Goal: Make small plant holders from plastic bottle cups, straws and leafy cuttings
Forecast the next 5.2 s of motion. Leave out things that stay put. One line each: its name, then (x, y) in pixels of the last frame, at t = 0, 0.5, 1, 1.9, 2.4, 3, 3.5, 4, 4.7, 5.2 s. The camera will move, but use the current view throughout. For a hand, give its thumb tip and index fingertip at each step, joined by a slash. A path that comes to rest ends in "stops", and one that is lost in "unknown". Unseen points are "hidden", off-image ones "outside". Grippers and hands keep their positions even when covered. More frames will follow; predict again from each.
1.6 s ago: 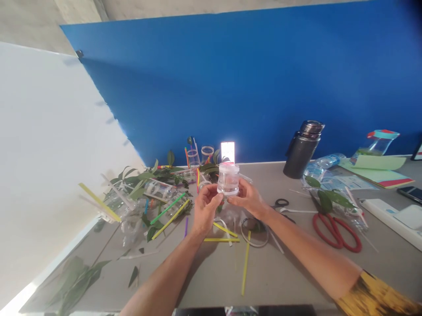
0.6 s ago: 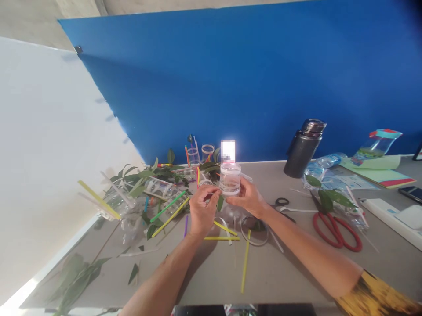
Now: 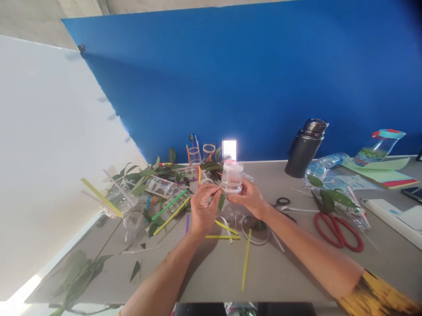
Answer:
clear plastic bottle cup: (232, 178) (231, 179) (232, 178) (234, 176) (230, 188) (229, 182) (215, 175) (220, 178) (229, 187) (235, 185)
white tape backing strip: (229, 190) (226, 189) (222, 190) (219, 179) (221, 191) (221, 193) (231, 214) (228, 228) stops
white tape backing strip: (233, 166) (233, 168) (233, 166) (238, 165) (237, 178) (236, 172) (218, 164) (224, 166) (235, 175) (241, 175)
left hand: (220, 190)/(224, 190) (217, 190)/(222, 191) (218, 192)/(224, 193) (220, 191)/(221, 185) (218, 193)/(229, 191) (218, 185)/(224, 186) (213, 187)/(208, 180) (211, 188)/(217, 184) (220, 189)/(231, 196) (223, 190)/(232, 194)
right hand: (226, 198)/(227, 181) (225, 198)/(226, 184) (224, 197)/(229, 182) (230, 193)/(228, 176) (237, 194)/(228, 187) (245, 175)/(243, 179) (255, 217)/(251, 225) (225, 211)/(224, 213) (235, 195)/(226, 185) (234, 190)/(229, 185)

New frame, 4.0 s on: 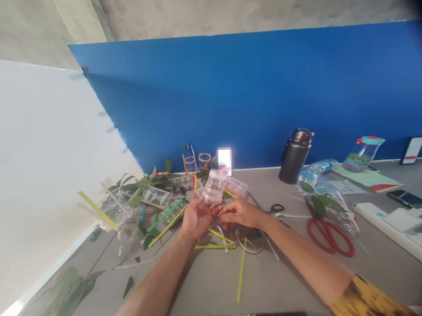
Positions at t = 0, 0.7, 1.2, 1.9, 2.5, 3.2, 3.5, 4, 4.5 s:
clear plastic bottle cup: (215, 187) (224, 196) (229, 194) (229, 196) (224, 208) (225, 203) stops
white tape backing strip: (218, 176) (229, 184) (235, 184) (233, 186) (225, 199) stops
left hand: (206, 198)/(212, 193) (215, 198)/(225, 205) (218, 199)/(227, 203) (218, 203)/(218, 192) (220, 203)/(221, 197) (214, 203)/(218, 203) (212, 206)/(215, 206) stops
right hand: (220, 220)/(219, 222) (228, 204)/(221, 195) (227, 199)/(223, 194) (231, 197)/(224, 187) (222, 211)/(215, 197) (218, 212)/(220, 190) (218, 211)/(219, 190) (219, 210)/(216, 195) (223, 204)/(217, 196)

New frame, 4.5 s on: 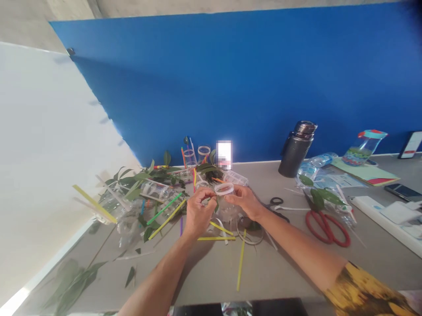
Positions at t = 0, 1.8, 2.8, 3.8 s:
left hand: (214, 200)/(217, 200) (215, 194)/(214, 190) (214, 198)/(217, 198) (214, 196)/(216, 197)
right hand: (223, 197)/(217, 189) (221, 197)/(221, 188) (215, 207)/(222, 189) (218, 204)/(223, 187)

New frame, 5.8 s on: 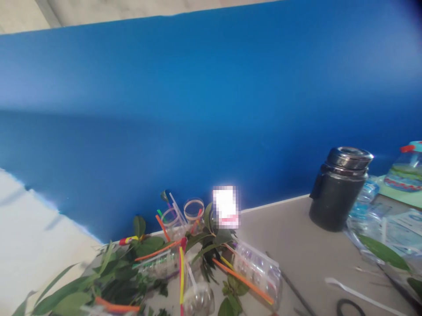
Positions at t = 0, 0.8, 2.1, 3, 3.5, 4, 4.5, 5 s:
clear plastic bottle cup: hidden hidden outside outside outside outside (208, 314) (218, 271)

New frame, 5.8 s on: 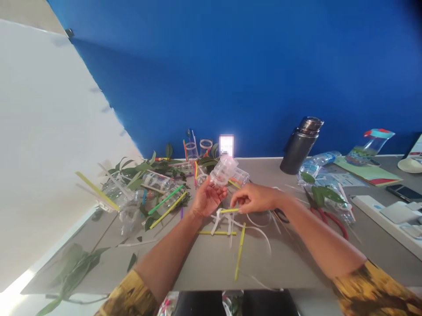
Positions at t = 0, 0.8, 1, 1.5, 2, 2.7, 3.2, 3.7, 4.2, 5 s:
clear plastic bottle cup: (224, 171) (218, 167) (219, 168) (219, 168) (221, 170) (223, 172) (223, 173) (221, 172) (224, 171) (207, 161)
short yellow straw: (229, 211) (233, 163) (229, 164) (227, 167) (229, 169) (232, 170) (234, 171) (228, 171) (231, 170) (205, 157)
left hand: (210, 175)/(220, 179) (214, 175)/(208, 167) (216, 176)/(212, 169) (220, 178)/(215, 171) (220, 179)/(219, 170) (225, 181)/(226, 174) (226, 180)/(222, 173) (223, 179)/(218, 173) (222, 181)/(215, 168) (199, 168)/(201, 167)
right hand: (240, 211)/(234, 211) (231, 158)/(232, 160) (229, 161)/(231, 164) (228, 164)/(231, 164) (227, 171)/(230, 174) (226, 171)/(233, 178) (223, 178)/(227, 174) (222, 177)/(226, 174) (228, 170)/(230, 175) (219, 214)/(219, 218)

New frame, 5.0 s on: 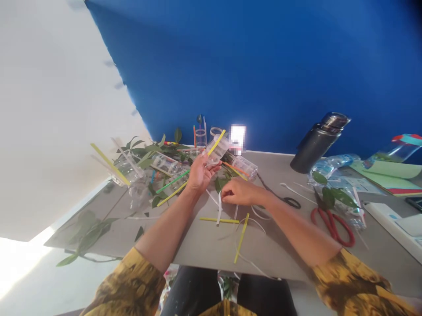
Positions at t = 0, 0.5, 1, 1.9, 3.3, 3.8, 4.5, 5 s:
clear plastic bottle cup: (217, 148) (217, 151) (228, 155) (231, 157) (234, 159) (234, 159) (232, 159) (237, 161)
short yellow straw: (216, 143) (213, 145) (223, 147) (227, 151) (230, 154) (231, 154) (230, 153) (235, 154)
short yellow straw: (220, 220) (223, 200) (235, 158) (239, 156) (243, 160) (243, 161) (241, 159) (247, 162)
left hand: (209, 154)/(210, 153) (207, 154)/(213, 155) (223, 164)/(225, 159) (232, 170)/(226, 163) (233, 170)/(229, 164) (233, 171)/(228, 165) (233, 171)/(230, 166) (233, 171)/(224, 158)
right hand: (224, 202)/(224, 206) (216, 195)/(214, 191) (246, 144)/(244, 147) (237, 159)/(237, 157) (235, 164)/(235, 156) (240, 160)/(240, 158) (240, 159)/(238, 159) (233, 169)/(236, 166)

